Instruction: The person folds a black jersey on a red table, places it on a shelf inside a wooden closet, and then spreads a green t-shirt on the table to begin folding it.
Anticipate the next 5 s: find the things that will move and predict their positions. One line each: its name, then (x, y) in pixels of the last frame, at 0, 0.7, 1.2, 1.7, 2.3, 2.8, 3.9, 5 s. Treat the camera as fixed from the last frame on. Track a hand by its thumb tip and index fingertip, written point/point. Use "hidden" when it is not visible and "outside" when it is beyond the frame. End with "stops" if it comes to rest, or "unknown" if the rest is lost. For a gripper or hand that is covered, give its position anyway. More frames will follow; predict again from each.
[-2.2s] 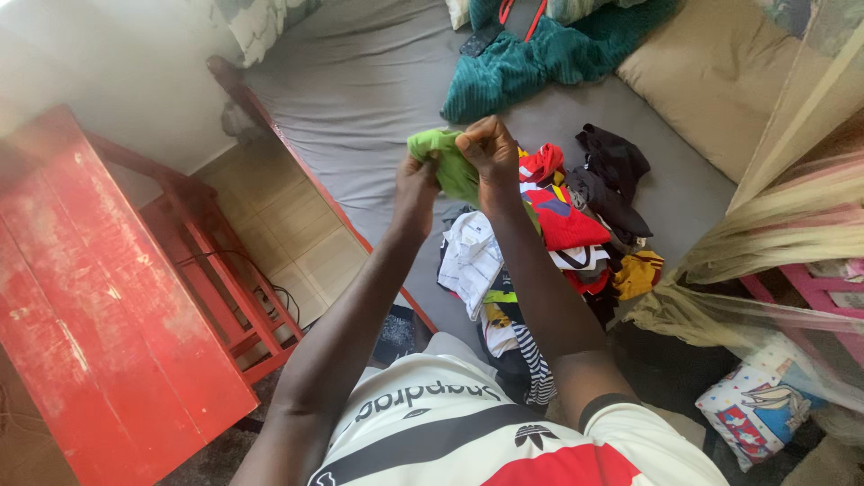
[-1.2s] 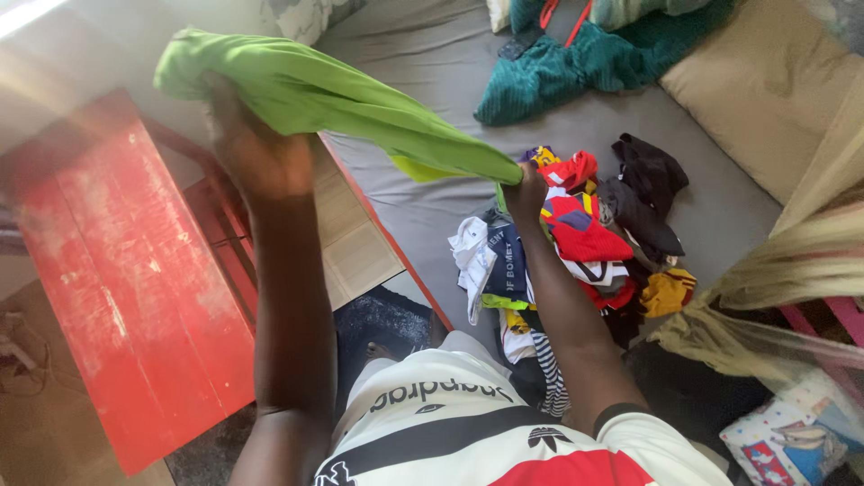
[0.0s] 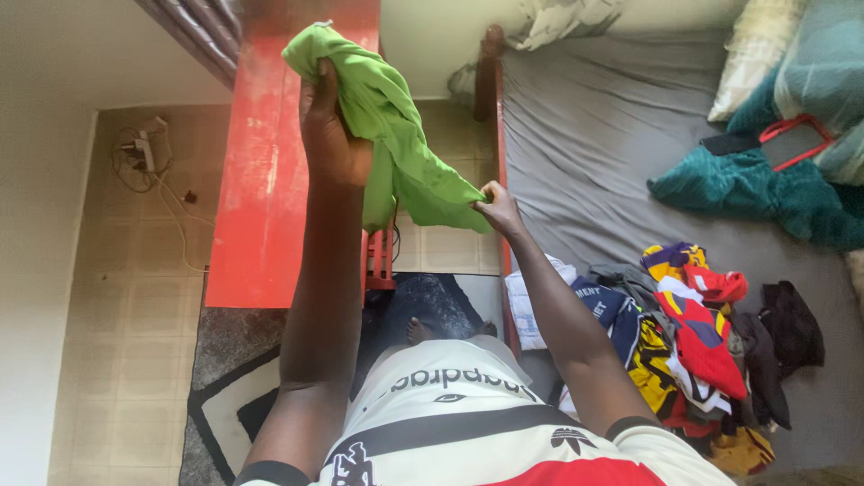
green shirt with yellow panels: (389, 135) (359, 107) (365, 36) (355, 53) (343, 65) (359, 54) (340, 67) (290, 33)
left hand: (320, 64)/(329, 36) (327, 56)/(320, 44) outside outside outside (331, 5)/outside outside (259, 65)/(265, 68)
right hand: (472, 202)/(482, 197) (360, 127)/(375, 91) (381, 0)/(369, 10) outside/(344, 2) (331, 52)/(320, 27) (341, 27)/(325, 16) (393, 90)/(388, 74) outside

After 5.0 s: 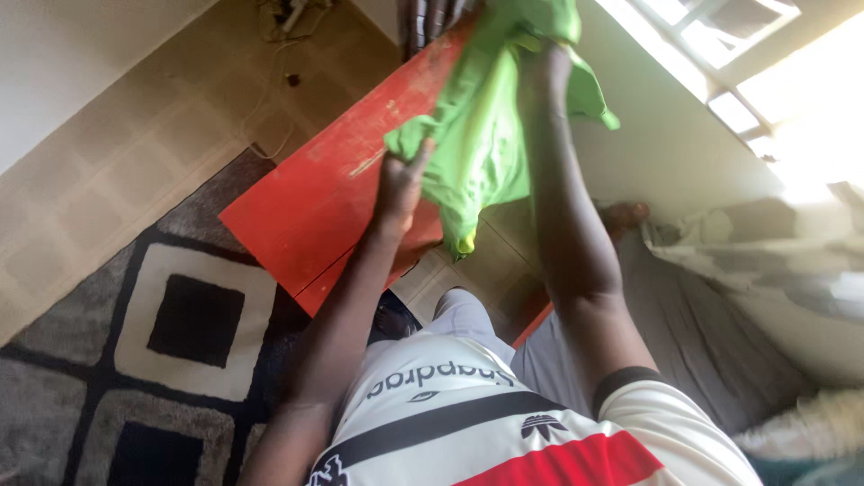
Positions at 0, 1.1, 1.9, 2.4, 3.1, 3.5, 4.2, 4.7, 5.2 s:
green shirt with yellow panels: (483, 121) (375, 157) (373, 159) (373, 160) (381, 154) (375, 157) (394, 165) (406, 179) (399, 178)
left hand: (432, 146)/(434, 144) (313, 232)/(310, 238) (317, 243)/(300, 254) (388, 235)/(380, 232) (387, 249)/(383, 251) (388, 262)/(369, 278) (380, 284)/(372, 289) (399, 297)/(392, 297) (357, 263)/(344, 277)
right hand: (541, 42)/(539, 26) (427, 130)/(432, 119) (441, 167)/(436, 151) (444, 189)/(436, 166) (455, 165)/(447, 154) (464, 93)/(474, 64) (499, 112)/(500, 101) (524, 145)/(523, 135) (510, 136)/(512, 135)

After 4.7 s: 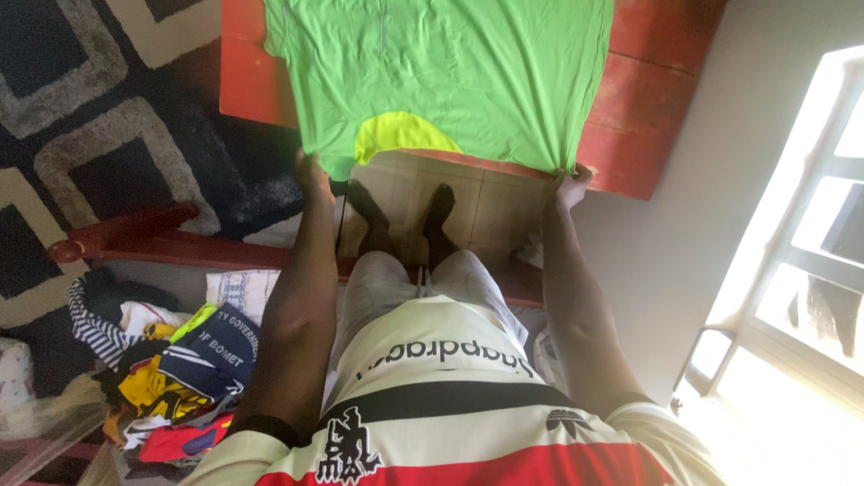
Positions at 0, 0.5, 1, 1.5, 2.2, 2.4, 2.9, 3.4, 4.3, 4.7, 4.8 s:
green shirt with yellow panels: (439, 65) (435, 54) (430, 54) (433, 66) (432, 84) (435, 87) (436, 69) (441, 37) (434, 27) stops
left hand: (316, 151)/(314, 145) (314, 80)/(291, 77) (277, 70)/(277, 74) (309, 93)/(294, 88) (328, 115)/(301, 104) (317, 111)/(301, 106) (307, 55)/(292, 53) (304, 14)/(314, 12) (303, 28)/(303, 16) (352, 78)/(333, 73) (356, 92)/(335, 82)
right hand: (562, 169)/(574, 160) (563, 146)/(567, 148) (560, 149)/(565, 149) (556, 152)/(564, 146) (558, 162)/(565, 155) (563, 161)/(576, 152) (590, 125)/(591, 116) (607, 83)/(606, 72) (535, 105)/(548, 71) (474, 120)/(482, 97) (450, 123)/(454, 104)

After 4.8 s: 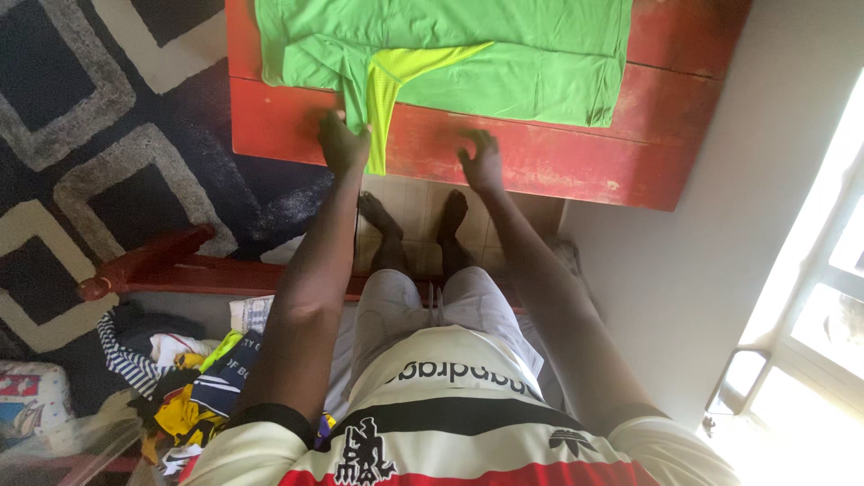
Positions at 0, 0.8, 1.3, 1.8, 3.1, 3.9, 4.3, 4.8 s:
green shirt with yellow panels: (443, 51) (435, 51) (437, 44) (428, 30) (433, 25) (442, 24) (444, 25) (452, 23)
left hand: (365, 124)/(343, 116) (344, 71)/(345, 48) (358, 72)/(358, 60) (320, 71)/(309, 50) (358, 48)/(357, 44) (349, 23)/(353, 17) (333, 30)/(343, 18) (310, 24)/(325, 0)
right hand: (462, 149)/(465, 131) (394, 158)/(394, 156) (470, 83)/(474, 85) (453, 3)/outside outside (492, 61)/(487, 34) (517, 78)/(519, 58) (543, 88)/(549, 75)

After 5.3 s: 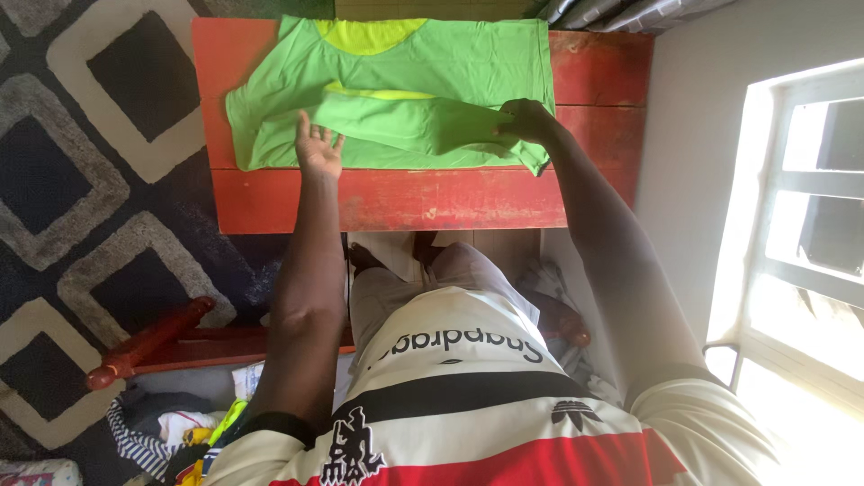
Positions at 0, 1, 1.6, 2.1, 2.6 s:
left hand: (298, 115)/(303, 110) (283, 120)/(290, 117) (295, 126)/(288, 124) (315, 138)/(307, 141) (312, 153)/(309, 154)
right hand: (498, 132)/(503, 119) (525, 113)/(532, 107) (534, 122)/(544, 96) (541, 132)/(557, 109) (542, 140)/(554, 118)

